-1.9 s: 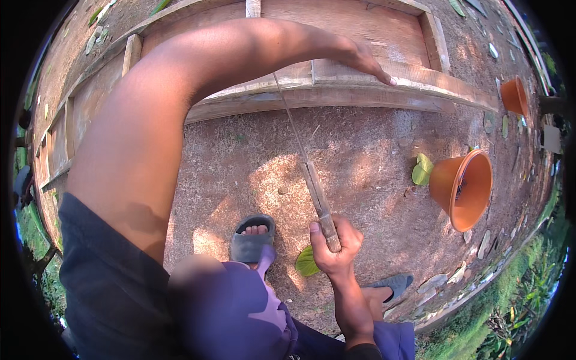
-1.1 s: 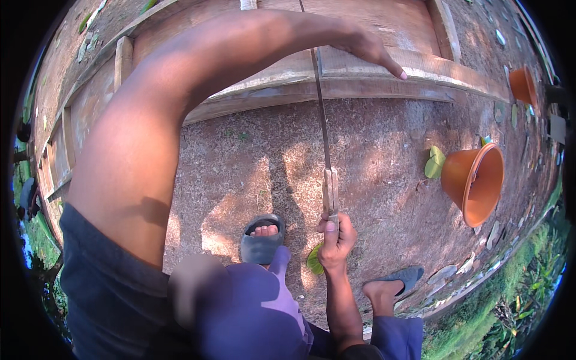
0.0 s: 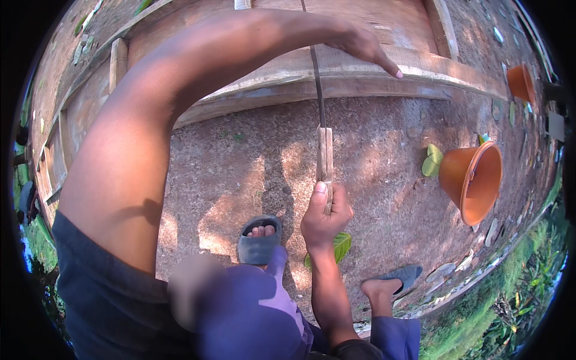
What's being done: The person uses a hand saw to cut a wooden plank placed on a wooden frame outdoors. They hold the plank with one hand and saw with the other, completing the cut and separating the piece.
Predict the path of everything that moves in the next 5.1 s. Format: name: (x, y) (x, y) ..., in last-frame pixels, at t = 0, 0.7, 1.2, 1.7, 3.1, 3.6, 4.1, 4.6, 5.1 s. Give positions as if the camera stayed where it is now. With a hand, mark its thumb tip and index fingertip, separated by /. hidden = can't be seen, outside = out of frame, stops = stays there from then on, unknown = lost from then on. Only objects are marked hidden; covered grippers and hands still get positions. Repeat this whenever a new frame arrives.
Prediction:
hand saw with wooden handle: (322, 119) (323, 151) (324, 127) (321, 93) (321, 84) (320, 98) (326, 123) (319, 150) (309, 86)
short wooden plank: (426, 69) (423, 66) (426, 71) (427, 70) hidden hidden (425, 71) (416, 62) (430, 64)
right hand: (321, 190)/(319, 195) (324, 217)/(321, 224) (320, 185)/(320, 190) (321, 155)/(320, 161) (323, 142)/(320, 154) (330, 162)/(324, 178) (328, 183)/(323, 192) (318, 211)/(318, 216) (307, 137)/(310, 148)

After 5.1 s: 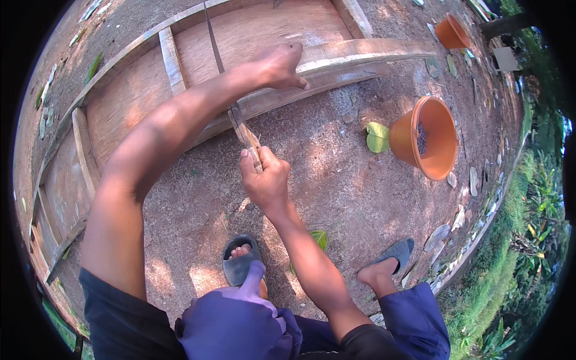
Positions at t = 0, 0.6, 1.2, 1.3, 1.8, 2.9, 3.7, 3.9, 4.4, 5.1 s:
hand saw with wooden handle: (235, 110) (226, 92) (239, 93) (239, 89) (252, 83) (268, 159) (263, 168) (265, 156) (250, 133) (248, 127)
short wooden plank: (347, 53) (386, 82) (380, 113) stops
left hand: (307, 84)/(291, 63) (353, 106)/(350, 80) (209, 106)/(206, 99) (214, 86)/(212, 81) (216, 83)/(207, 89) (214, 82)/(205, 86) (209, 85)/(205, 95) (211, 83)/(207, 93) (209, 81)/(204, 94) (207, 78)/(202, 93)
right hand: (244, 152)/(252, 161) (236, 158)/(247, 160) (270, 142)/(266, 153) (270, 143)/(266, 146) (281, 131)/(293, 143) (290, 221)/(290, 223) (287, 213)/(285, 221) (288, 213)/(288, 219) (270, 188)/(272, 200) (273, 188)/(274, 197)

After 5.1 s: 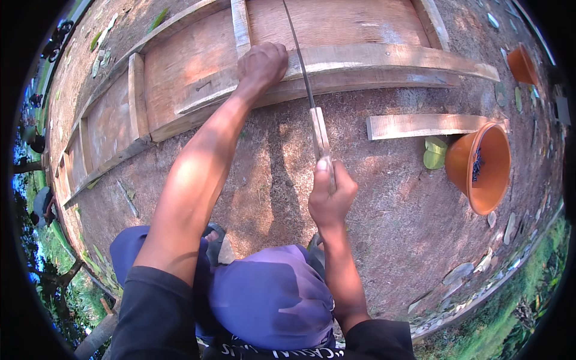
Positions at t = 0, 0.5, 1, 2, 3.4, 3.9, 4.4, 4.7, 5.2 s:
hand saw with wooden handle: (311, 101) (317, 112) (317, 130) (319, 157) (323, 147) (309, 81) (325, 131) (319, 118) (324, 118)
left hand: (278, 47)/(271, 60) (280, 48)/(274, 63) (281, 50)/(272, 61) (279, 48)/(270, 59) (282, 50)/(276, 66) (283, 47)/(275, 55) (283, 56)/(275, 70) (286, 55)/(279, 70) (286, 51)/(279, 67)
right hand: (322, 170)/(321, 179) (327, 180)/(324, 188) (326, 195)/(325, 201) (326, 208)/(324, 211) (333, 207)/(330, 215) (324, 141)/(321, 146) (339, 199)/(336, 205) (336, 178)/(334, 187) (339, 178)/(335, 187)

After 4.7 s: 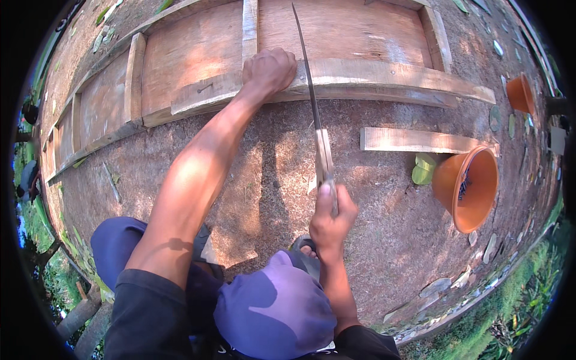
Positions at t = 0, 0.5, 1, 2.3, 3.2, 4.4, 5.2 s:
hand saw with wooden handle: (317, 121) (322, 122) (320, 119) (329, 182) (318, 150) (320, 159) (326, 170)
right hand: (327, 183)/(323, 192) (330, 183)/(325, 191) (328, 183)/(323, 193) (333, 243)/(328, 246) (327, 213)/(322, 218) (328, 214)/(323, 219) (329, 230)/(325, 234)

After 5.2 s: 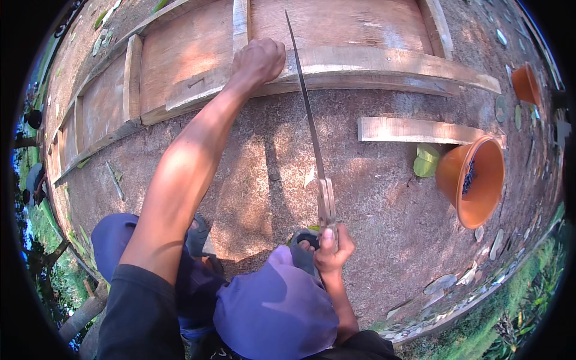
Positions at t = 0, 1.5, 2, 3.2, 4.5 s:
hand saw with wooden handle: (320, 162) (317, 161) (318, 166) (314, 119) (319, 180)
right hand: (322, 224)/(320, 228) (324, 224)/(321, 229) (321, 228)/(319, 228) (324, 184)/(318, 194) (323, 234)/(320, 230)

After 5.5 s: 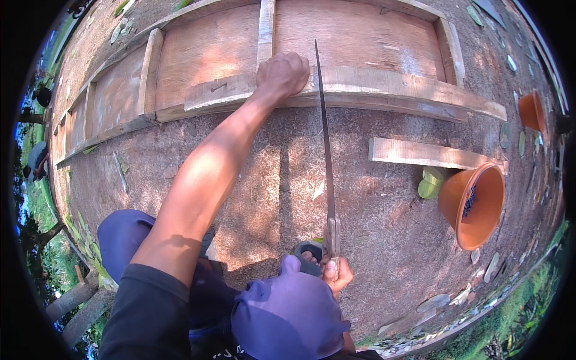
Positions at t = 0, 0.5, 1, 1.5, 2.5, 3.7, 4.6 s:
hand saw with wooden handle: (330, 187) (330, 187) (326, 192) (326, 196) (329, 202) (323, 103) (321, 134)
left hand: (299, 61)/(290, 75) (302, 55)/(292, 71) (299, 53)/(288, 70) (298, 56)/(286, 62) stops
right hand: (328, 246)/(325, 245) (329, 240)/(325, 240) (324, 250)/(321, 248) (328, 246)/(324, 244) (330, 252)/(326, 251) (327, 165)/(321, 173) (324, 195)/(319, 200)

